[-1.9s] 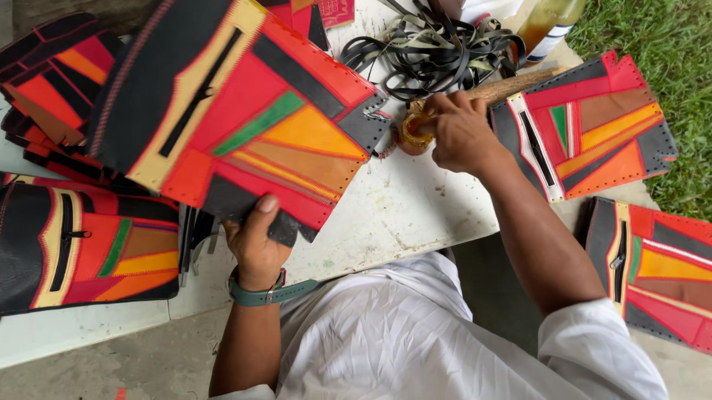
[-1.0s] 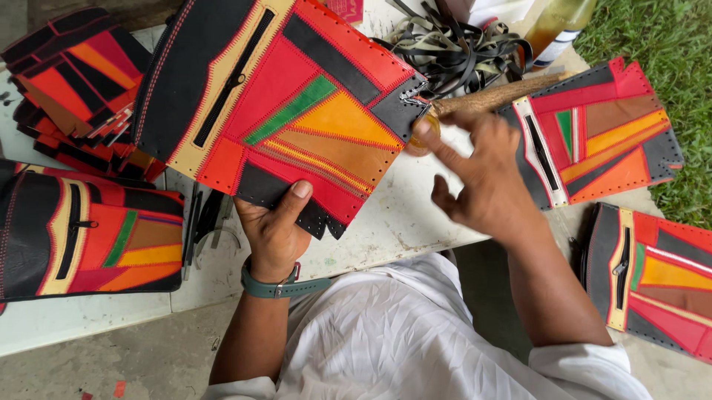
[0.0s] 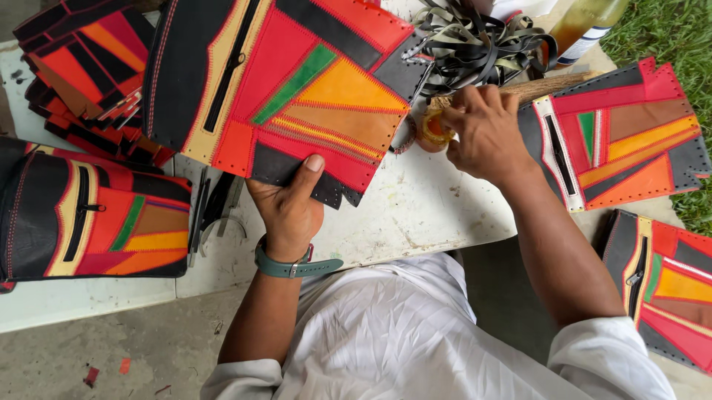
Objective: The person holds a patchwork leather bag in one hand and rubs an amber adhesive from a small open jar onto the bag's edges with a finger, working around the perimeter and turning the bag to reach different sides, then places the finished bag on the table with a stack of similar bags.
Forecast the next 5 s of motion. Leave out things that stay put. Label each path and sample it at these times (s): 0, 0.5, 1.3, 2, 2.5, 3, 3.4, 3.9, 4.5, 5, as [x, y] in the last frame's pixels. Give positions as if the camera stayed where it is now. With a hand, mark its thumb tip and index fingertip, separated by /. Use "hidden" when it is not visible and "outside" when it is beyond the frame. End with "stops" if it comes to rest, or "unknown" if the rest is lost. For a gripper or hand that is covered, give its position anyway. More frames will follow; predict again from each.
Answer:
patchwork leather bag with tan zipper trim: [287, 83] [296, 81] [291, 83] [236, 101] [230, 104] [224, 112] [227, 113] [229, 116] [235, 116] [237, 112]
left hand: [319, 160]/[284, 126] [329, 155]/[303, 127] [327, 152]/[305, 131] [305, 180]/[277, 146] [336, 165]/[326, 146] [353, 173]/[353, 156] [352, 176]/[349, 157] [354, 179]/[350, 159] [354, 174]/[351, 155] [350, 172]/[347, 154]
right hand: [453, 148]/[447, 122] [424, 217]/[411, 145] [421, 213]/[375, 185] [467, 138]/[440, 129] [480, 172]/[452, 147] [415, 246]/[411, 157] [415, 243]/[401, 162] [418, 238]/[393, 168] [417, 233]/[395, 178] [416, 244]/[395, 184]

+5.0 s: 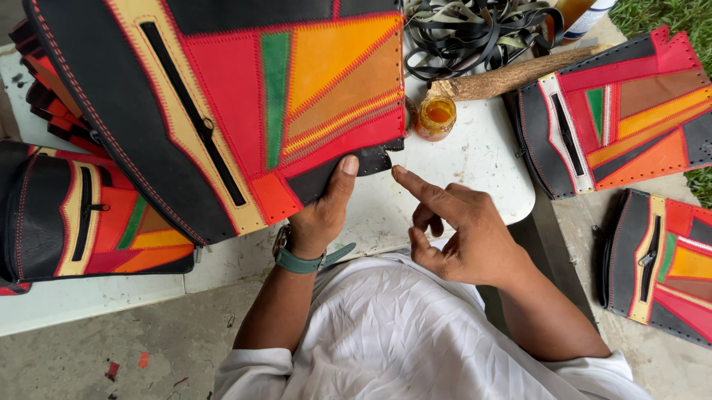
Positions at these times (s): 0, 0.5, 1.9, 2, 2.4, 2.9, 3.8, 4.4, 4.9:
patchwork leather bag with tan zipper trim: [234, 106] [240, 107] [285, 111] [299, 111] [294, 97] [310, 93] [310, 86] [322, 95] [316, 85]
left hand: [351, 162]/[347, 144] [357, 165]/[354, 147] [278, 188]/[244, 160] [287, 189]/[250, 157] [289, 178]/[283, 169] [290, 169]/[254, 139] [296, 166]/[255, 139] [303, 174]/[269, 149] [300, 168]/[264, 144]
right hand: [421, 232]/[397, 172] [423, 225]/[402, 166] [430, 140]/[437, 109] [435, 149]/[434, 114] [463, 178]/[455, 136] [452, 180]/[453, 112] [455, 178]/[480, 117] [437, 184]/[501, 81] [430, 207]/[446, 113]

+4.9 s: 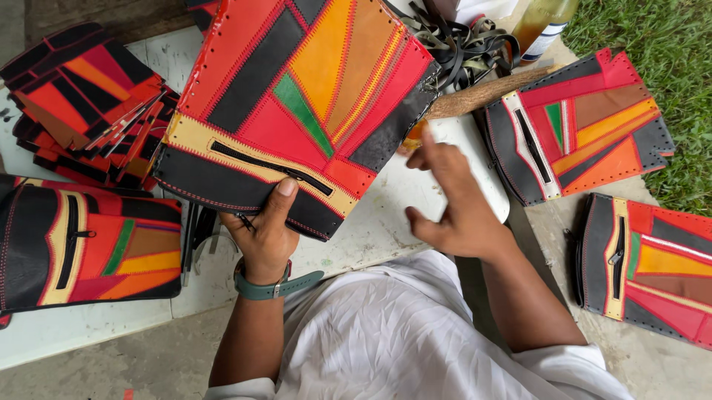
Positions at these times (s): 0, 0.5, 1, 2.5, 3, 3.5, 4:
patchwork leather bag with tan zipper trim: [298, 109] [301, 109] [287, 100] [310, 86] [310, 87] [308, 75] [266, 67]
left hand: [286, 187]/[250, 166] [288, 185]/[253, 164] [280, 170]/[243, 154] [304, 149]/[277, 130] [302, 148]/[270, 126] [294, 137]/[265, 110] [271, 148]/[227, 129]
right hand: [412, 219]/[420, 130] [405, 206]/[397, 148] [431, 152]/[429, 132] [403, 202]/[370, 163] [412, 192]/[373, 157] [388, 201]/[350, 175] [382, 230]/[365, 187]

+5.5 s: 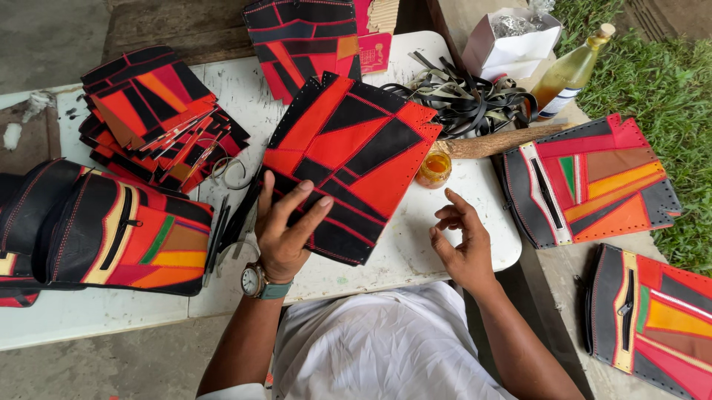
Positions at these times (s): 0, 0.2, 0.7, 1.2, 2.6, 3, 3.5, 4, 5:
patchwork leather bag with tan zipper trim: [347, 164] [346, 159] [320, 133] outside [516, 28] stops
patchwork leather bag with white zipper trim: [586, 181] [586, 181] [586, 181] [586, 181] [574, 188] [586, 172] [548, 171] [466, 209] [452, 260]
dark crusty round jar lid: hidden hidden hidden hidden hidden hidden hidden [438, 202] [404, 255]
left hand: [318, 212]/[328, 200] [306, 208]/[300, 189] [282, 189]/[269, 159] [474, 17]/outside [430, 106]/[422, 90] [379, 209]/[383, 200] [446, 250]/[448, 195] [416, 272]/[440, 264] [394, 331]/[393, 235]
right hand: [432, 232]/[448, 194] [433, 232]/[449, 194] [428, 233]/[440, 196] [451, 233]/[477, 199] [627, 196]/outside [650, 175]/outside [665, 172]/outside [540, 176]/[585, 110] [494, 241]/[478, 164]

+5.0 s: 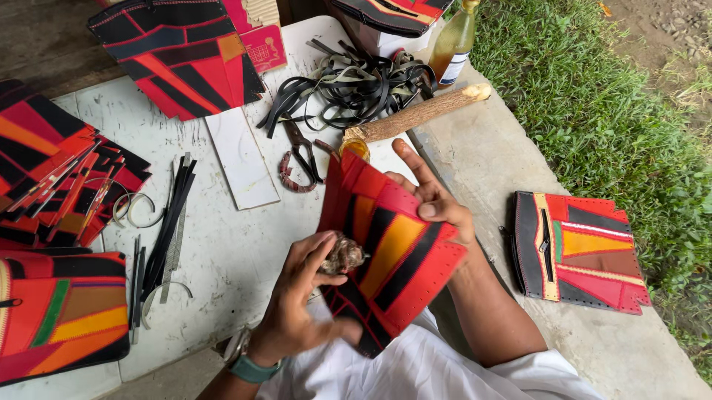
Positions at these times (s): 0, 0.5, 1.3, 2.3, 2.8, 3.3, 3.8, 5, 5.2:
patchwork leather bag with white zipper trim: [384, 250] [609, 177] [426, 178] [329, 213] [308, 176] [238, 197] [246, 214] [203, 222] [208, 223]
dark crusty round jar lid: [340, 254] [436, 138] hidden [460, 138] [460, 138] [460, 138] [460, 138] [395, 163] [385, 160]
left hand: [353, 329]/[330, 234] [437, 163]/[429, 119] [362, 184]/[362, 149] [275, 208]/[272, 179] [292, 234]/[280, 188] [249, 244]/[234, 222] [239, 255]/[221, 225] [202, 269]/[177, 239] [205, 269]/[180, 238]
right hand: [426, 216]/[397, 143] [688, 220]/outside [517, 208]/[550, 119] [376, 191]/[399, 119] [374, 166]/[398, 117] [408, 172]/[393, 133] [391, 153]/[361, 156] [395, 181]/[398, 125] [391, 175]/[395, 123]

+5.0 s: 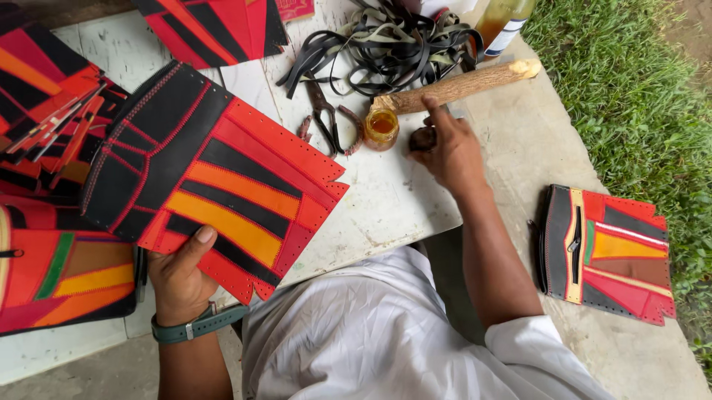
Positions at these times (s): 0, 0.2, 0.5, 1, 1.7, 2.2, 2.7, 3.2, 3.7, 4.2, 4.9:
patchwork leather bag with white zipper trim: [214, 183] [218, 185] [237, 191] [311, 212] [312, 215] [254, 190] [255, 186] [261, 185] [296, 194] [276, 183] [246, 175]
dark crusty round jar lid: [423, 140] [413, 135] [405, 129] [405, 129] [405, 129] [405, 129] [405, 129] [405, 129] [405, 129] [405, 129] hidden
left hand: [210, 231]/[185, 198] [212, 232]/[188, 197] [229, 232]/[205, 191] [282, 245]/[277, 202] [282, 247]/[278, 203] [244, 236]/[231, 198] [248, 232]/[228, 197] [255, 231]/[235, 193] [278, 238]/[270, 197] [258, 231]/[240, 190] [236, 225]/[215, 189]
right hand: [415, 158]/[426, 97] [411, 151]/[424, 95] [404, 152]/[424, 91] [416, 156]/[383, 124] [416, 137]/[367, 115] [438, 138]/[401, 120] [408, 128]/[376, 130] [428, 131]/[391, 124] [413, 132]/[364, 112] [413, 148]/[362, 139] [401, 152]/[345, 139]

